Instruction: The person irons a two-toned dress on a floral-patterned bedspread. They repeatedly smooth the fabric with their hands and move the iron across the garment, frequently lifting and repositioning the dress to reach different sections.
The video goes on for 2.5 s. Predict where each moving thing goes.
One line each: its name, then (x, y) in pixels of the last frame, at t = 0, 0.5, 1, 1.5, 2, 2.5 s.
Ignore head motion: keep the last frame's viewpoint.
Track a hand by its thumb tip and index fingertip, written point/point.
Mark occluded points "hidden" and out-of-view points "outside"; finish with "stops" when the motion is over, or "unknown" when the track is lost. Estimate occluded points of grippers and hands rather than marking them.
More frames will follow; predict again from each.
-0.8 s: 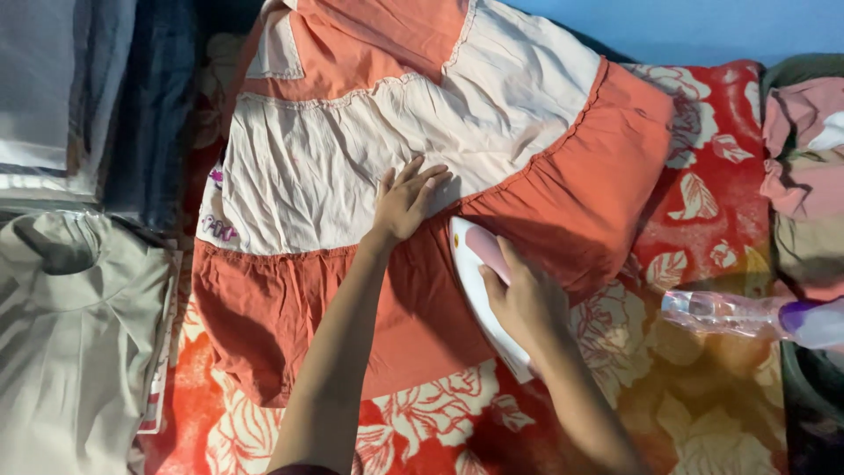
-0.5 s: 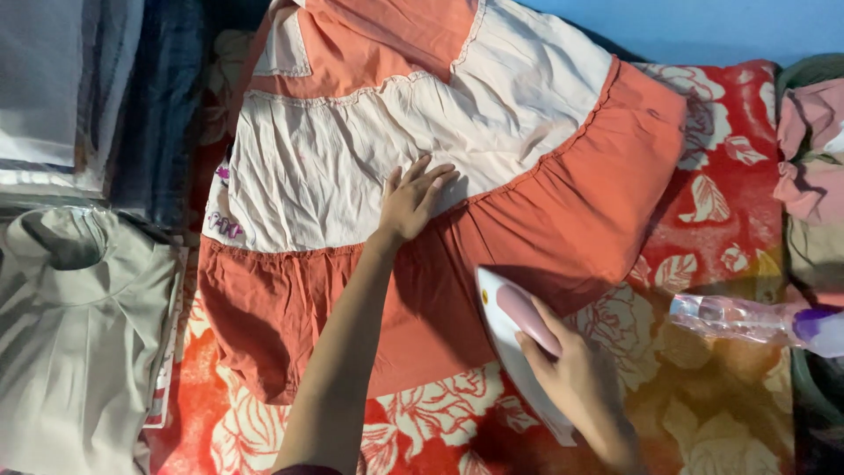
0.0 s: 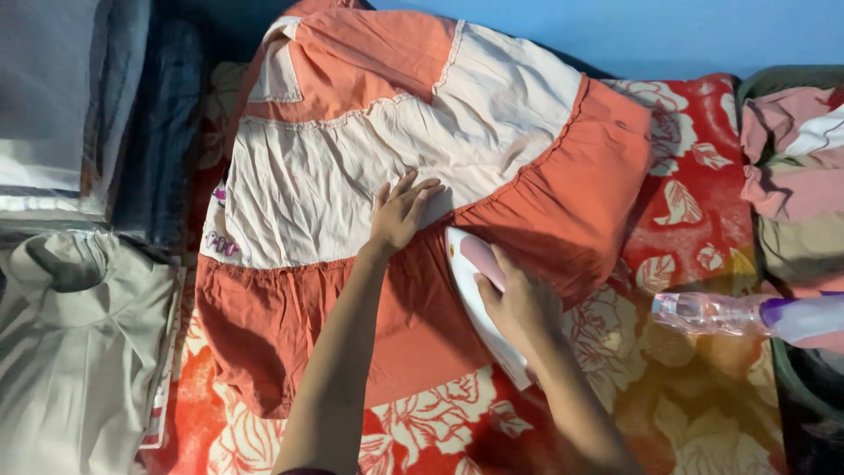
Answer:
white and pink clothes iron: (488, 302) (492, 310) (526, 393) (461, 335) (470, 380) (469, 379)
left hand: (425, 193)/(444, 186) (430, 196)/(445, 184) (425, 222)/(432, 195) (416, 217)/(433, 198) (418, 221)/(434, 197) (404, 226)/(417, 201)
right hand: (481, 283)/(494, 249) (484, 286)/(495, 257) (526, 387)/(538, 350) (457, 317)/(476, 287) (470, 369)/(489, 336) (465, 370)/(488, 333)

